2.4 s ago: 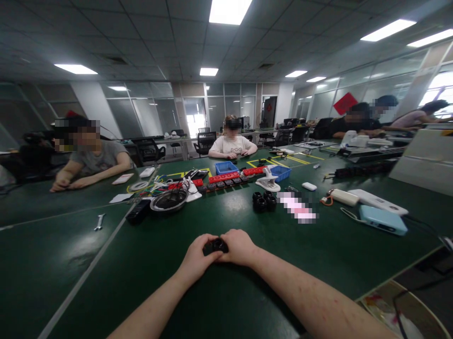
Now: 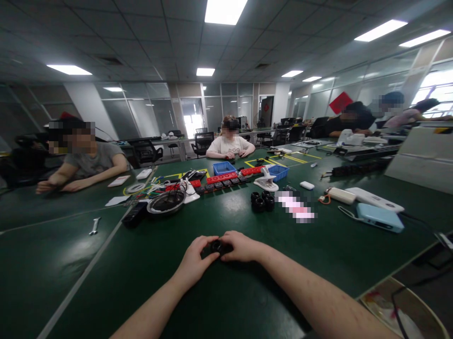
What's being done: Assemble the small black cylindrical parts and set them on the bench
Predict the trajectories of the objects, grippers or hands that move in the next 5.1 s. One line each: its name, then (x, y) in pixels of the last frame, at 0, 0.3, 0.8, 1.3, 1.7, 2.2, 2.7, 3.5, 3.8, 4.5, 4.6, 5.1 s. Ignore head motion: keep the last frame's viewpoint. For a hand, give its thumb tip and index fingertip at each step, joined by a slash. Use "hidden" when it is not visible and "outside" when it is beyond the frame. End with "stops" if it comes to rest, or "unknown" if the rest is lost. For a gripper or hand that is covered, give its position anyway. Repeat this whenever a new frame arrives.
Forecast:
right hand: (222, 262)/(219, 249) (216, 263)/(223, 249) (224, 261)/(223, 253) (213, 265)/(220, 246) (219, 261)/(222, 248) (222, 259)/(219, 247) (214, 258)/(221, 244) (213, 262)/(220, 244) (224, 258)/(224, 252) (222, 261)/(223, 250) (219, 262)/(223, 249) (223, 259)/(221, 250)

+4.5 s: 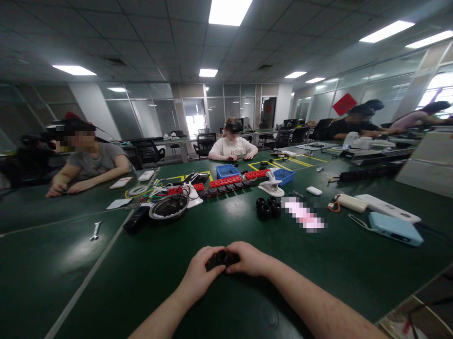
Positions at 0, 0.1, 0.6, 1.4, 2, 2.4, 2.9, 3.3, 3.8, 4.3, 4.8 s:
right hand: (228, 275)/(228, 262) (225, 277)/(229, 261) (229, 274)/(227, 263) (228, 274)/(227, 261) (225, 277)/(225, 259) (219, 274)/(229, 261) (226, 276)/(227, 260) (218, 282)/(225, 256) (219, 276)/(226, 258) (228, 278)/(229, 263) (226, 278)/(222, 255)

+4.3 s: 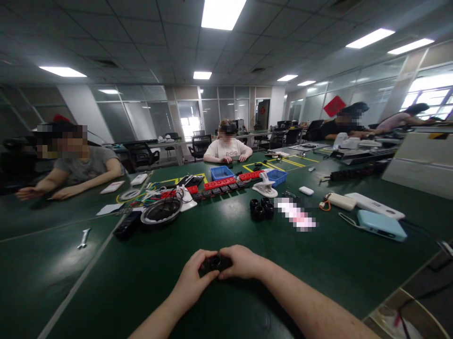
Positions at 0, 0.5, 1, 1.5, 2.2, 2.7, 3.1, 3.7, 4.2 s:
right hand: (220, 282)/(222, 266) (218, 281)/(214, 258) (211, 278)/(219, 261) (217, 279)/(220, 263) (217, 282)/(222, 265) (221, 280)/(212, 251) (213, 276)/(220, 261) (218, 280)/(219, 263) (217, 278)/(213, 254)

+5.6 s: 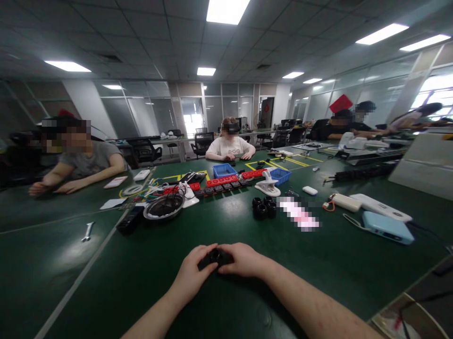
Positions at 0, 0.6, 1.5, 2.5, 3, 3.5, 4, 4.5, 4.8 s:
black cylindrical threaded body: (215, 258) (215, 260) (216, 259) (214, 261) (214, 264) (209, 261) (210, 274) (275, 235) (273, 219)
black cylindrical cap: (216, 254) (216, 255) (216, 255) (215, 257) (220, 246) (230, 240) stops
left hand: (215, 262)/(219, 245) (216, 263)/(218, 249) (216, 265)/(219, 251) (219, 267)/(219, 255) (221, 269)/(218, 260) (217, 265)/(210, 257) (218, 282)/(210, 273) (217, 278)/(212, 274) (217, 274)/(213, 273)
right hand: (221, 273)/(215, 252) (217, 277)/(220, 258) (220, 275)/(221, 258) (216, 292)/(220, 257) (214, 253)/(216, 241) (228, 247)/(229, 231) (210, 287)/(218, 267) (270, 239)/(275, 236) (269, 225)/(278, 218)

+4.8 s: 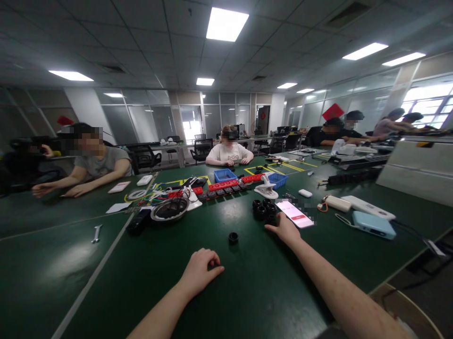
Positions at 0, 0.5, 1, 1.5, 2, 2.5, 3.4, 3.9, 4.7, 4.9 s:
black cylindrical cap: (233, 238) (233, 236) (281, 199) (273, 215) hidden hidden (270, 212) stops
black cylindrical fitting with cap: (257, 205) (257, 205) (257, 205) (257, 205) (257, 205) (254, 203) (225, 257) (225, 258) (222, 253) (219, 250)
left hand: (223, 267)/(219, 267) (223, 266)/(219, 266) (222, 262)/(219, 265) (223, 261)/(220, 264) (222, 262)/(219, 265) (222, 262)/(219, 264) (224, 259)/(224, 247) (231, 268)/(228, 252) (225, 261)/(225, 246) (222, 255)/(217, 245)
right hand: (268, 224)/(277, 218) (225, 241)/(232, 232) (277, 201)/(283, 196) (269, 219)/(270, 210) (257, 199)/(259, 192) (250, 198)/(252, 195) (230, 279)/(215, 257) (233, 274)/(229, 261) (228, 271)/(227, 255) (220, 262)/(224, 247)

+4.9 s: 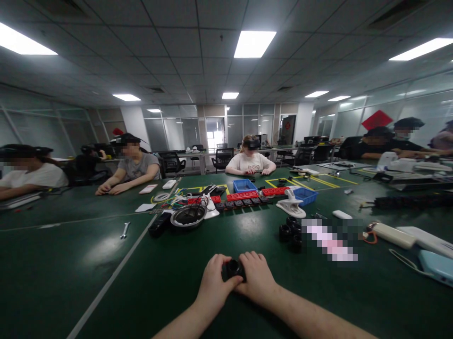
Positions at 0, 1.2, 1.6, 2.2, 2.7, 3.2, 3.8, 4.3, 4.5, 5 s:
right hand: (234, 284)/(239, 267) (241, 289)/(236, 273) (230, 287)/(234, 265) (230, 289)/(238, 270) (238, 291)/(240, 274) (243, 292)/(238, 276) (236, 293)/(235, 271) (239, 291)/(240, 273) (233, 290)/(242, 271) (237, 293)/(243, 276)

